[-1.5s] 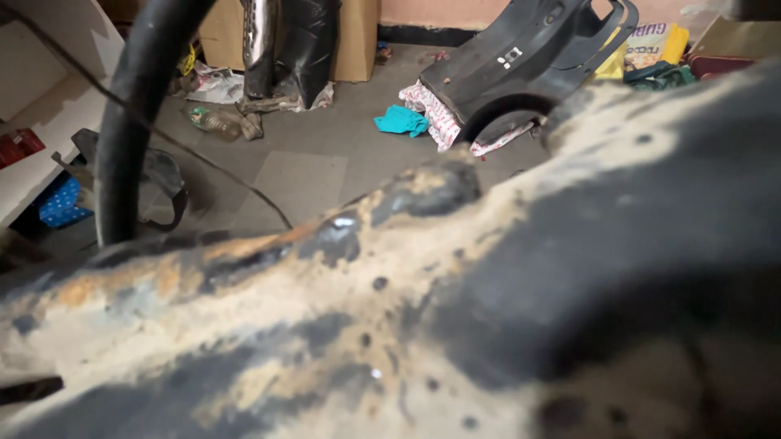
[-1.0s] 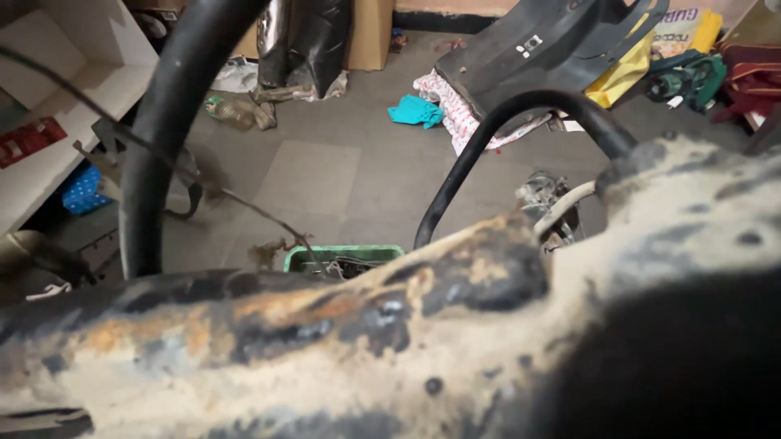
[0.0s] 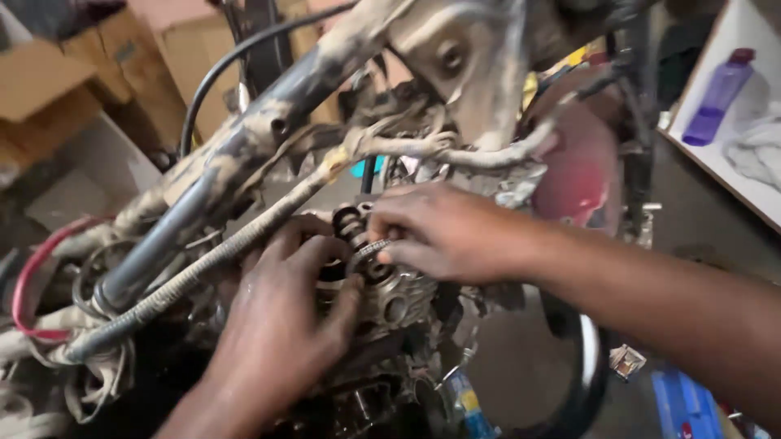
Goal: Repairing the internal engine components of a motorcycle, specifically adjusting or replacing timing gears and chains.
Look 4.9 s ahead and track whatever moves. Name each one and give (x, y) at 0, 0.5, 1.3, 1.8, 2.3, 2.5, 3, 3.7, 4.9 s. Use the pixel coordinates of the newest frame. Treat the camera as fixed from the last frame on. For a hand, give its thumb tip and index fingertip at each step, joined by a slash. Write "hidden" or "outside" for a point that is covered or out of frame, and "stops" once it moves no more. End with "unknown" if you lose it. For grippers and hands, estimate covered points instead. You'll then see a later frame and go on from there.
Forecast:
metal timing chain: (369, 251) (359, 224) (366, 245) (370, 246) (371, 249) (373, 250) (372, 253) (362, 257) (364, 255)
round camshaft sprocket: (376, 268) (367, 253) (366, 269) (370, 272) (370, 277) (371, 277) (372, 280) (366, 281) (373, 281)
left hand: (354, 287)/(340, 247) (350, 257)/(334, 244) (346, 282)/(330, 271) (349, 281)/(329, 268) (347, 287)/(328, 280) (343, 278)/(326, 277) (344, 283)/(332, 277) (342, 283)/(317, 283) (355, 282)/(326, 285)
right hand: (380, 259)/(383, 239) (385, 233)/(376, 220) (398, 258)/(387, 245) (406, 265)/(391, 244) (407, 267)/(390, 250) (399, 269)/(386, 249) (398, 279)/(380, 250) (397, 270)/(383, 244) (402, 270)/(385, 249)

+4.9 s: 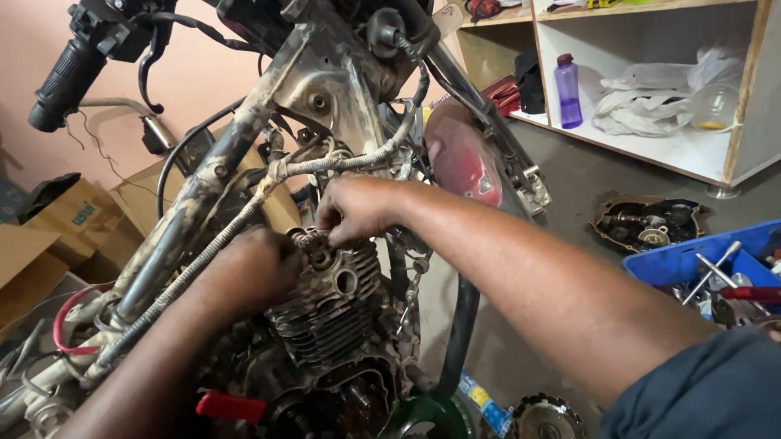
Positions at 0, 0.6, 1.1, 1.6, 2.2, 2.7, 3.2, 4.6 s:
left hand: (302, 255)/(287, 267) (296, 264)/(273, 269) (296, 250)/(291, 250) (299, 245)/(294, 236) (267, 297)/(270, 277) (306, 307)/(312, 284) (321, 242)/(304, 236) (302, 249)/(294, 251)

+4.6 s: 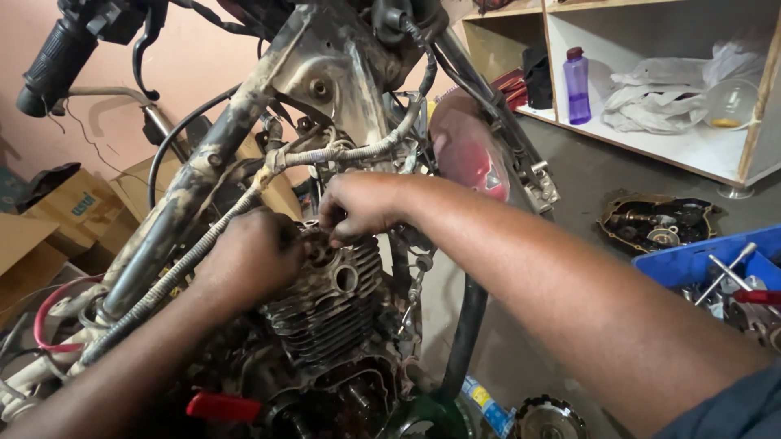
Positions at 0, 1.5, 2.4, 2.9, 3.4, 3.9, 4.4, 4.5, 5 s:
left hand: (297, 247)/(289, 249) (294, 249)/(288, 248) (307, 235)/(303, 221) (296, 245)/(284, 250) (293, 250)/(281, 251) (303, 243)/(293, 240) stops
right hand: (339, 243)/(331, 236) (330, 236)/(325, 233) (328, 243)/(324, 228) (334, 240)/(315, 230) (335, 236)/(322, 229) (338, 236)/(332, 227) (344, 222)/(330, 216) (348, 231)/(334, 220) (340, 235)/(330, 225)

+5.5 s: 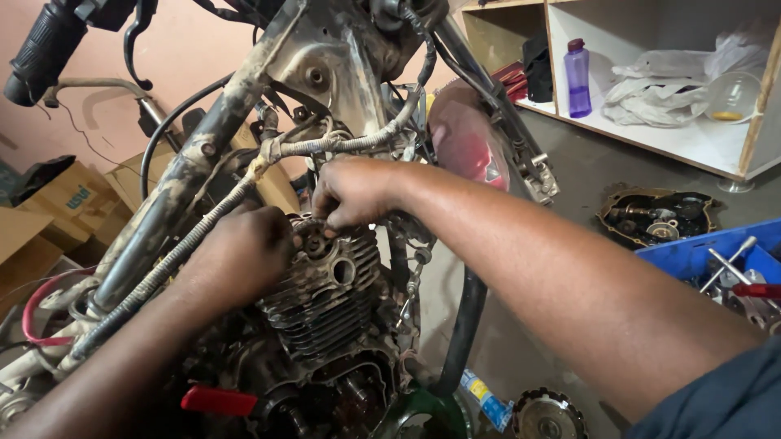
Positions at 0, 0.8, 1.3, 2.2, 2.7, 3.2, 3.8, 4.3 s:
left hand: (294, 239)/(282, 238) (289, 236)/(280, 236) (300, 227)/(288, 228) (283, 366)/(285, 336) (294, 220)/(301, 205) (279, 246)/(278, 228) (320, 240)/(314, 221) (301, 232)/(303, 216)
right hand: (334, 233)/(319, 226) (331, 232)/(315, 221) (334, 229)/(327, 219) (335, 223)/(324, 214) (339, 219)/(326, 213) (340, 228)/(329, 219) (340, 229)/(331, 220) (350, 235)/(336, 227)

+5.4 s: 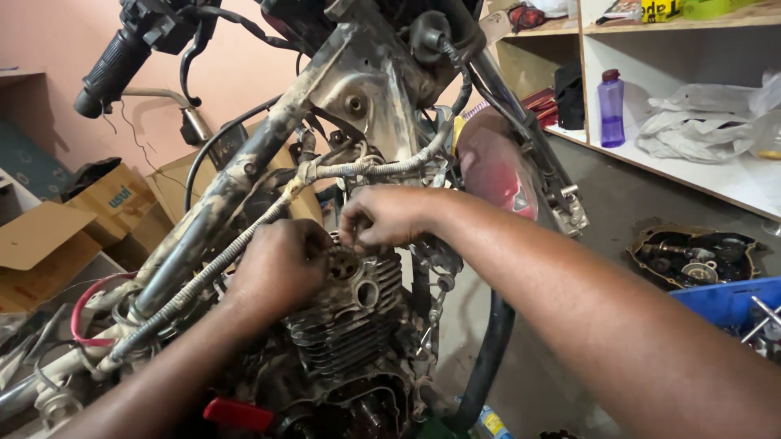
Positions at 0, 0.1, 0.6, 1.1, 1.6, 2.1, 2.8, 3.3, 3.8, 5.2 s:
left hand: (318, 258)/(323, 247) (321, 259)/(323, 246) (321, 257)/(329, 240) (335, 251)/(322, 239) (316, 259)/(321, 250) (313, 267)/(303, 269) (323, 262)/(314, 264) (330, 257)/(324, 252) (332, 259)/(327, 252) (308, 265)/(303, 267)
right hand: (365, 245)/(351, 247) (365, 246)/(346, 245) (360, 262)/(351, 249) (362, 262)/(354, 246) (358, 262)/(352, 246) (360, 258)/(352, 247) (360, 257)/(352, 246) (362, 243)/(350, 239) (356, 243)/(344, 236) (358, 260)/(356, 250)

